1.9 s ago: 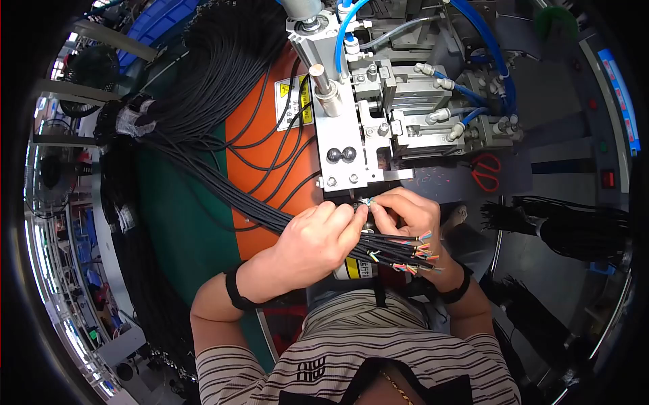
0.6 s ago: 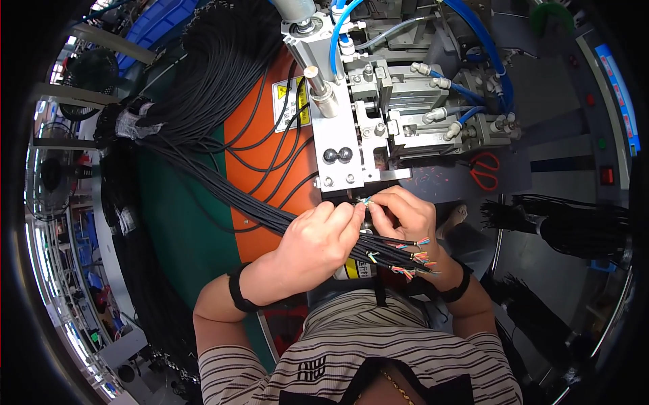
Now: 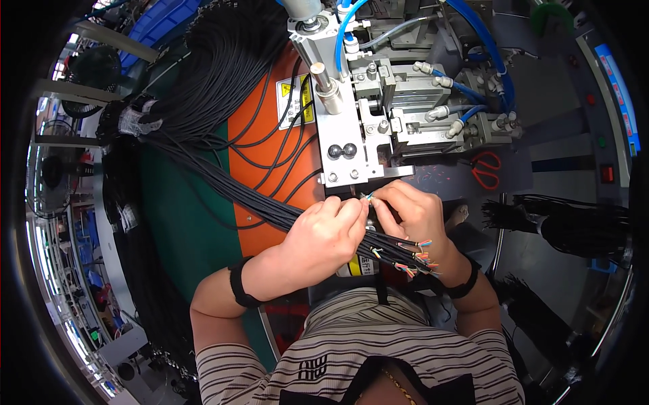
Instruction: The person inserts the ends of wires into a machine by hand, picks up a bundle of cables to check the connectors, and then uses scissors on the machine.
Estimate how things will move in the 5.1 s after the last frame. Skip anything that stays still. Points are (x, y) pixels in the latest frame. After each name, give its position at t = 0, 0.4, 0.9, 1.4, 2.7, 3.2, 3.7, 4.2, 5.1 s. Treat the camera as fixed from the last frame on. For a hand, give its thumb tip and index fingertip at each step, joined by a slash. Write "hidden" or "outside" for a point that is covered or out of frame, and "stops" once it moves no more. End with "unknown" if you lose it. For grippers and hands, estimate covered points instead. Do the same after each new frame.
left hand: (347, 230)/(364, 199) (344, 233)/(366, 200) (347, 230)/(366, 199) (348, 226)/(359, 202) (352, 244)/(360, 226) (348, 247)/(360, 226) (360, 242)/(357, 232) (361, 235)/(354, 232) (351, 233)/(358, 217)
right hand: (377, 200)/(378, 197) (375, 200)/(377, 196) (377, 201)/(377, 198) (378, 198)/(378, 195) (374, 227)/(371, 215) (381, 221)/(377, 209) (371, 228)/(369, 218) (377, 222)/(377, 218) (379, 212)/(379, 209)

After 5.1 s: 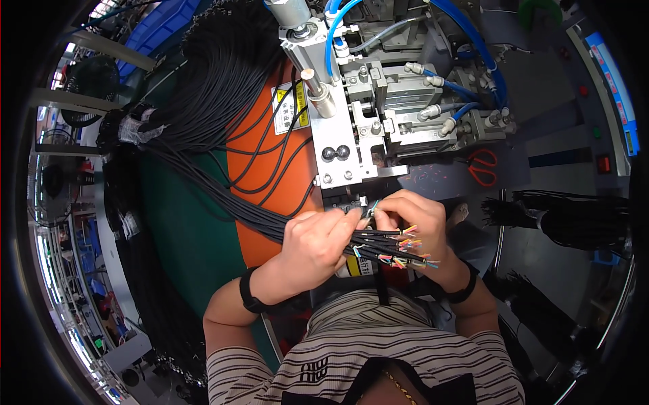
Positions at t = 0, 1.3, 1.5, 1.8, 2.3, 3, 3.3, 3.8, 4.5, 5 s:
left hand: (350, 234)/(357, 217) (349, 233)/(351, 217) (357, 230)/(350, 223) (357, 232)/(348, 225) (359, 232)/(348, 228) (340, 236)/(353, 206) (343, 241)/(364, 206) (346, 234)/(364, 202) (345, 235)/(366, 201) (343, 227)/(357, 201)
right hand: (377, 212)/(377, 209) (371, 212)/(370, 202) (366, 229)/(368, 208) (371, 219)/(372, 212) (370, 209)/(368, 213) (376, 205)/(377, 203) (375, 203)/(376, 201) (373, 198)/(377, 194) (376, 199)/(377, 193) (372, 203)/(377, 199)

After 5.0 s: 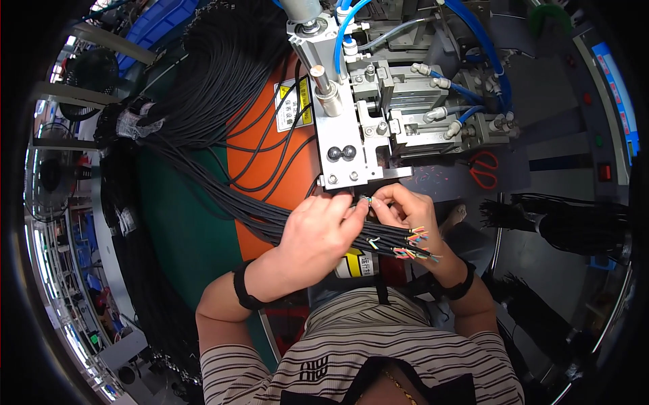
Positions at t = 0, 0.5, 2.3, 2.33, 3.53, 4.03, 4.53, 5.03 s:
left hand: (344, 228)/(359, 202) (331, 247)/(351, 222) (341, 241)/(348, 227) (341, 241)/(349, 228) (350, 240)/(357, 219) (340, 243)/(365, 209) (349, 232)/(359, 204) (337, 235)/(358, 202)
right hand: (373, 204)/(378, 200) (375, 226)/(371, 214) (381, 218)/(376, 206) (380, 218)/(375, 206) (376, 220)/(378, 211) (375, 204)/(377, 200) stops

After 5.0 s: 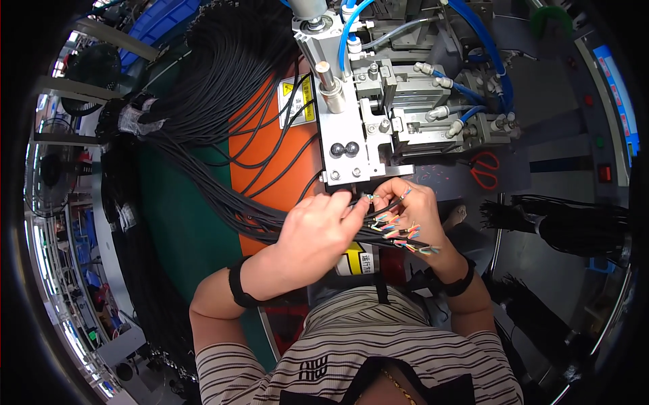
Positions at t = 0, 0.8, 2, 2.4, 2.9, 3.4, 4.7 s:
left hand: (337, 232)/(358, 200) (339, 246)/(352, 222) (349, 237)/(359, 213) (352, 242)/(360, 215) (352, 242)/(356, 220) (345, 236)/(361, 205) (352, 232)/(362, 202)
right hand: (372, 204)/(378, 196) (377, 231)/(370, 216) (381, 215)/(382, 202) (374, 215)/(374, 207) (376, 216)/(379, 211) (375, 209)/(377, 207) (376, 203)/(377, 195)

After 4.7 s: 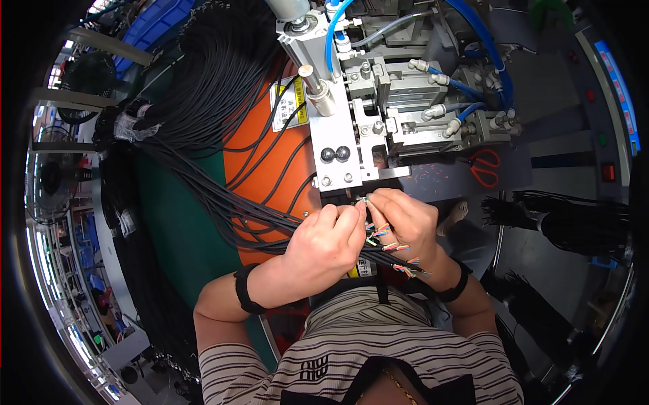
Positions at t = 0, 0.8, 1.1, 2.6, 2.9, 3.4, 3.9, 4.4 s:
bundle of black cables: (257, 215) (254, 213) (253, 213) (252, 212) (251, 213) (244, 209) (234, 207) (245, 214)
left hand: (349, 235)/(358, 205) (349, 234)/(362, 203) (351, 231)/(358, 206) (352, 232)/(360, 205) (352, 231)/(358, 207) (333, 234)/(348, 206) (312, 238)/(324, 210) (345, 233)/(343, 215)
right hand: (373, 205)/(374, 197) (374, 205)/(373, 197) (374, 204)/(375, 195) (371, 200)/(377, 194) (374, 196)/(377, 189) (368, 202)/(373, 197) (348, 233)/(347, 217) (366, 223)/(363, 205)

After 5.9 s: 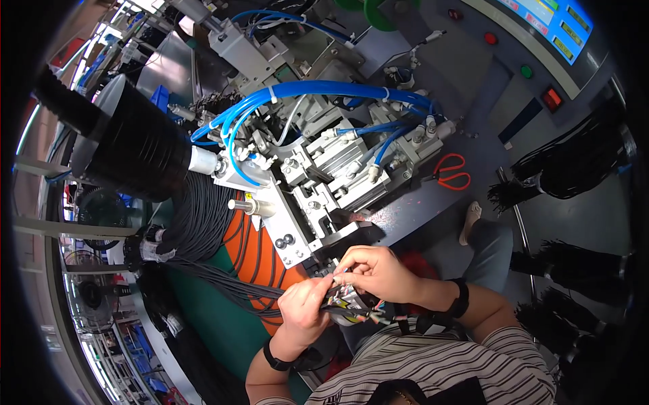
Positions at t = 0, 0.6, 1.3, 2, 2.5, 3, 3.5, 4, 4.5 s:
bundle of black cables: (248, 293) (256, 291) (259, 292) stops
left hand: (330, 297)/(331, 276) (334, 293)/(331, 274) (340, 289)/(335, 277) (341, 291)/(334, 274) stops
right hand: (335, 279)/(337, 277) (345, 270)/(338, 261) (352, 272)/(347, 270) (350, 269)/(344, 263) (352, 266)/(347, 260) (356, 266)/(348, 261) (349, 270)/(345, 263) stops

